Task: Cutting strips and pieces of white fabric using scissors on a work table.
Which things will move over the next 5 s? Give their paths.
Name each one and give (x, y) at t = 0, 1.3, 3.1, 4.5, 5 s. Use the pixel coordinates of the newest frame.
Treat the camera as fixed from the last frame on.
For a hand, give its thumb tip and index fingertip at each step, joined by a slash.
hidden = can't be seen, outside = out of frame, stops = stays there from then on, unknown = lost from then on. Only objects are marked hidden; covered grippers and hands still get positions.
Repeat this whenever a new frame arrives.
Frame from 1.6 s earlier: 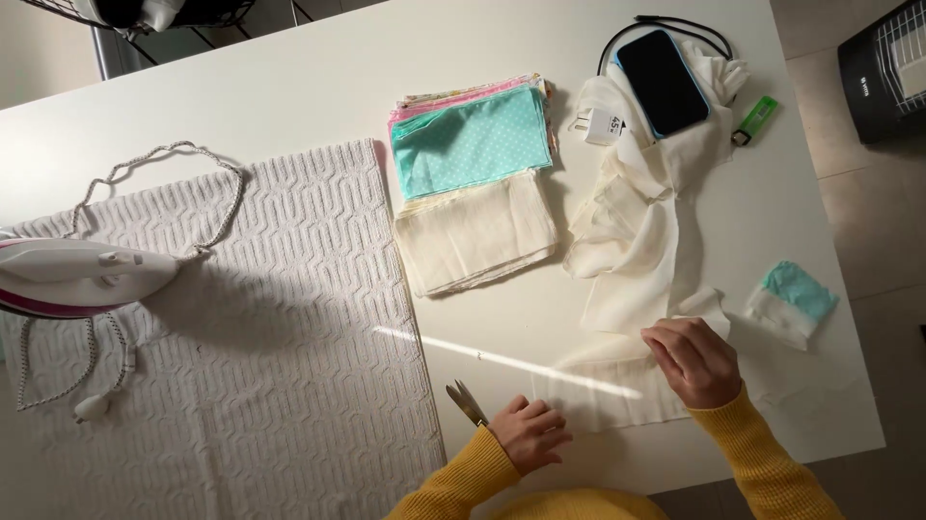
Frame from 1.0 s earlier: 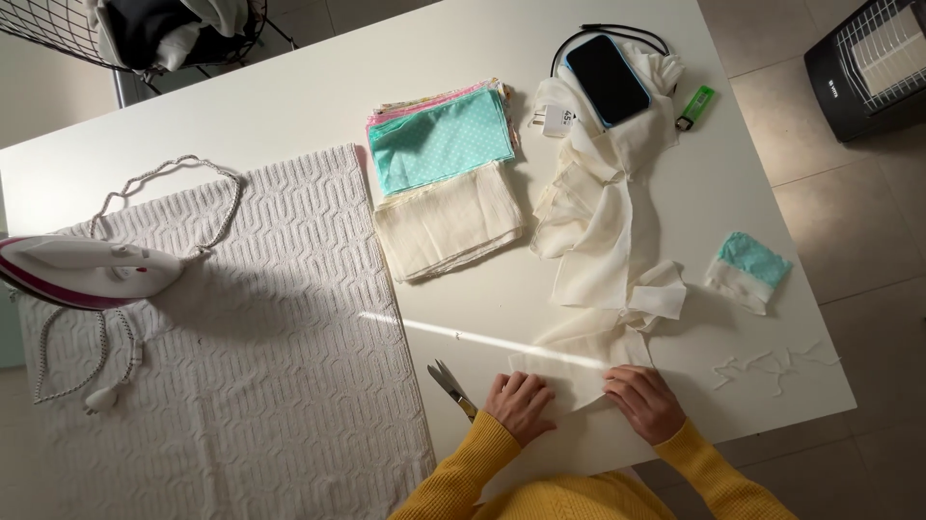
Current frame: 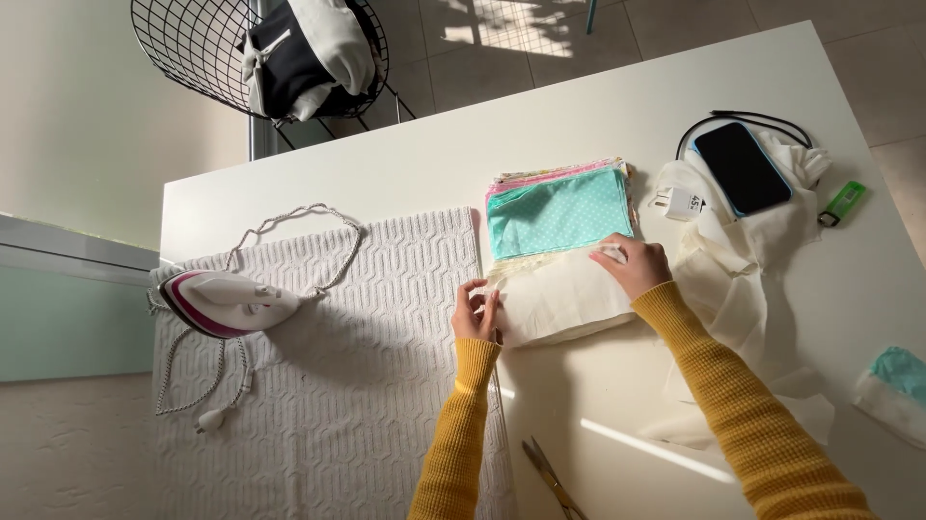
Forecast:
smartphone in blue case: (741, 169) (741, 169) (695, 255) (788, 351) (737, 156)
white charger with black cable: (683, 204) (683, 204) (683, 204) (646, 154) (652, 156)
heap of joined white fabric strips: (731, 282) (722, 305) hidden (686, 299) (753, 338)
white fabric rectangle: (561, 295) (563, 320) stops
left hand: (494, 293)/(485, 285) (776, 416)/(784, 407) unknown
right hand: (594, 256)/(602, 246) (799, 486)/(882, 452) (695, 306)/(728, 229) (775, 390)/(770, 319) (728, 194)/(768, 132)

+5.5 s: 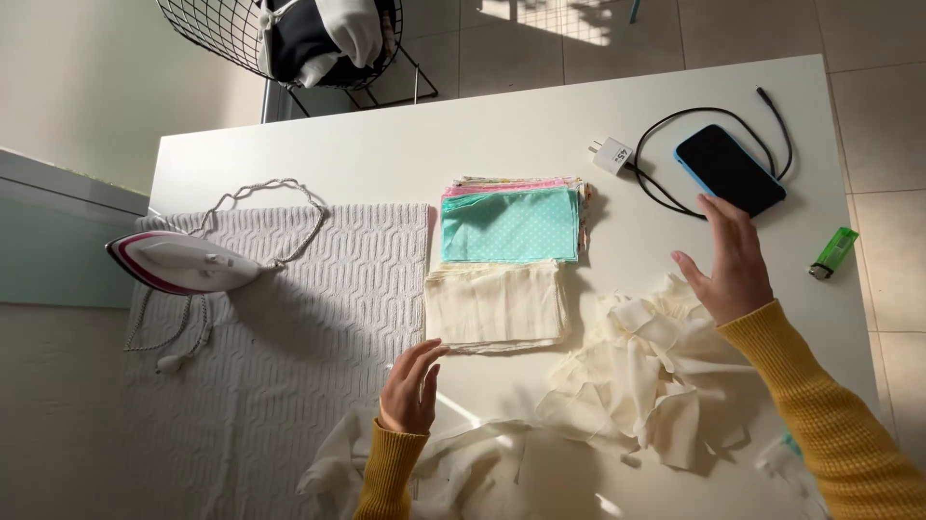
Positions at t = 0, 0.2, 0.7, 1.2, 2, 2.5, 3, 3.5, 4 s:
metal scissors: hidden hidden hidden hidden (549, 512) (582, 474) (572, 494) (558, 472) (580, 460)
white fabric strip: (449, 459) (449, 459) outside outside (219, 446) (253, 421) (245, 411) (239, 413) (199, 473)
left hand: (438, 362)/(446, 347) (380, 428)/(382, 412) (369, 508)/(326, 479) (180, 486)/(177, 481) (492, 433)/(481, 404) (501, 423)/(498, 415) (503, 425)/(500, 420) (499, 429)/(496, 421) (490, 501)/(495, 495)
right hand: (674, 256)/(698, 205) (587, 444)/(581, 423) outside/(528, 509) outside/(424, 514) outside (552, 512)/(565, 516) outside (521, 505)/(538, 513) (514, 497)/(538, 506)

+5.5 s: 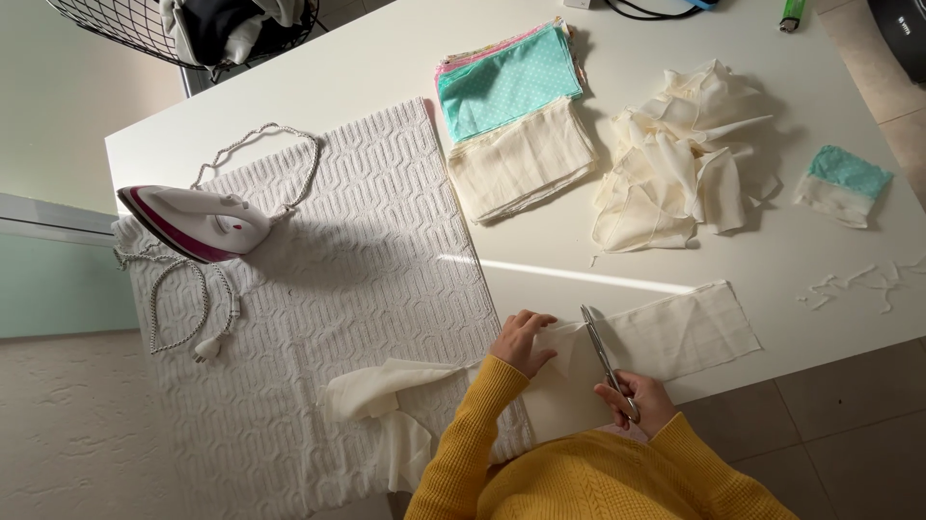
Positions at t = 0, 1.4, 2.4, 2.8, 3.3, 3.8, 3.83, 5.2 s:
metal scissors: (609, 370) (752, 270) (772, 256) (635, 380) (621, 361) (642, 327) (643, 330) (753, 259)
white fabric strip: (398, 390) (429, 382) (427, 366) (429, 360) (429, 361) (425, 375) (425, 377) (579, 396)
white fabric rectangle: hidden (700, 349) (679, 317) (697, 316) (697, 316) (697, 316) (697, 316) hidden
left hand: (556, 355)/(553, 330) (587, 354)/(579, 356) (573, 326)/(562, 325) (587, 325)/(580, 325) (585, 333)/(578, 332) (605, 360)/(587, 349) (603, 362)/(581, 352) (572, 348)/(560, 338)
right hand: (596, 389)/(608, 401) (738, 307)/(759, 290) (725, 301)/(749, 287) (636, 407)/(640, 411) (624, 384)/(628, 391) (606, 361)/(626, 347) (605, 362)/(625, 348) (731, 288)/(754, 278)

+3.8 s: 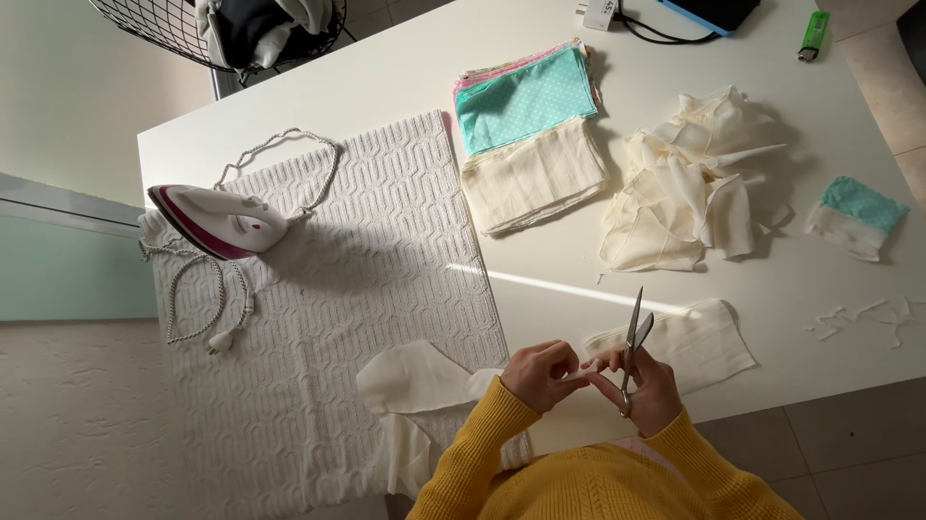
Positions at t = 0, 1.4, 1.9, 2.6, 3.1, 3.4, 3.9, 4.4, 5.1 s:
metal scissors: (631, 352) (762, 287) (635, 373) (622, 367) (553, 358) (499, 404) (527, 379) (470, 403) (416, 399)
white fabric strip: (415, 383) (566, 412) (567, 398) (566, 396) (491, 415) (455, 353) (415, 393) (414, 421) (409, 419)
white fabric rectangle: hidden hidden hidden hidden hidden hidden (561, 312) (486, 317) (486, 317)
left hand: (588, 381)/(568, 370) (563, 364)/(552, 353) (587, 353)/(579, 349) (581, 353)/(581, 349) (542, 366)/(548, 353) (427, 338)/(426, 321) (324, 401)/(323, 391) (438, 377)/(422, 359) (446, 363)/(447, 365)
right hand: (592, 380)/(612, 368) (724, 316)/(747, 308) (622, 427)/(628, 435) (604, 417)/(619, 422) (525, 402)/(528, 360) (483, 405)/(499, 373) (557, 325)/(564, 313) (532, 406)/(542, 387) (489, 411)/(501, 409)

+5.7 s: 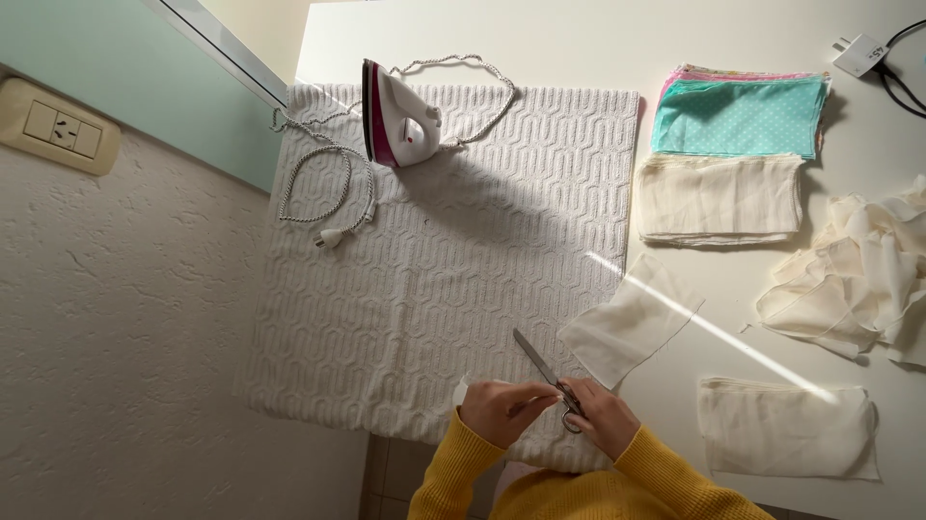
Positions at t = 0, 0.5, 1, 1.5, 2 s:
metal scissors: (554, 381) (576, 361) stops
white fabric strip: (466, 393) (627, 384) (627, 329) (628, 327) (666, 353)
white fabric rectangle: (631, 321) (631, 321) (631, 321) (634, 314) (682, 349)
left hand: (556, 394)/(554, 387) (617, 381)/(604, 358) (578, 329)/(569, 328) (588, 332)/(568, 327) (645, 352)/(634, 341)
right hand: (567, 422)/(564, 382) (671, 355)/(667, 351) (654, 276)/(661, 270) (653, 277)/(661, 266) (691, 354)/(694, 340)

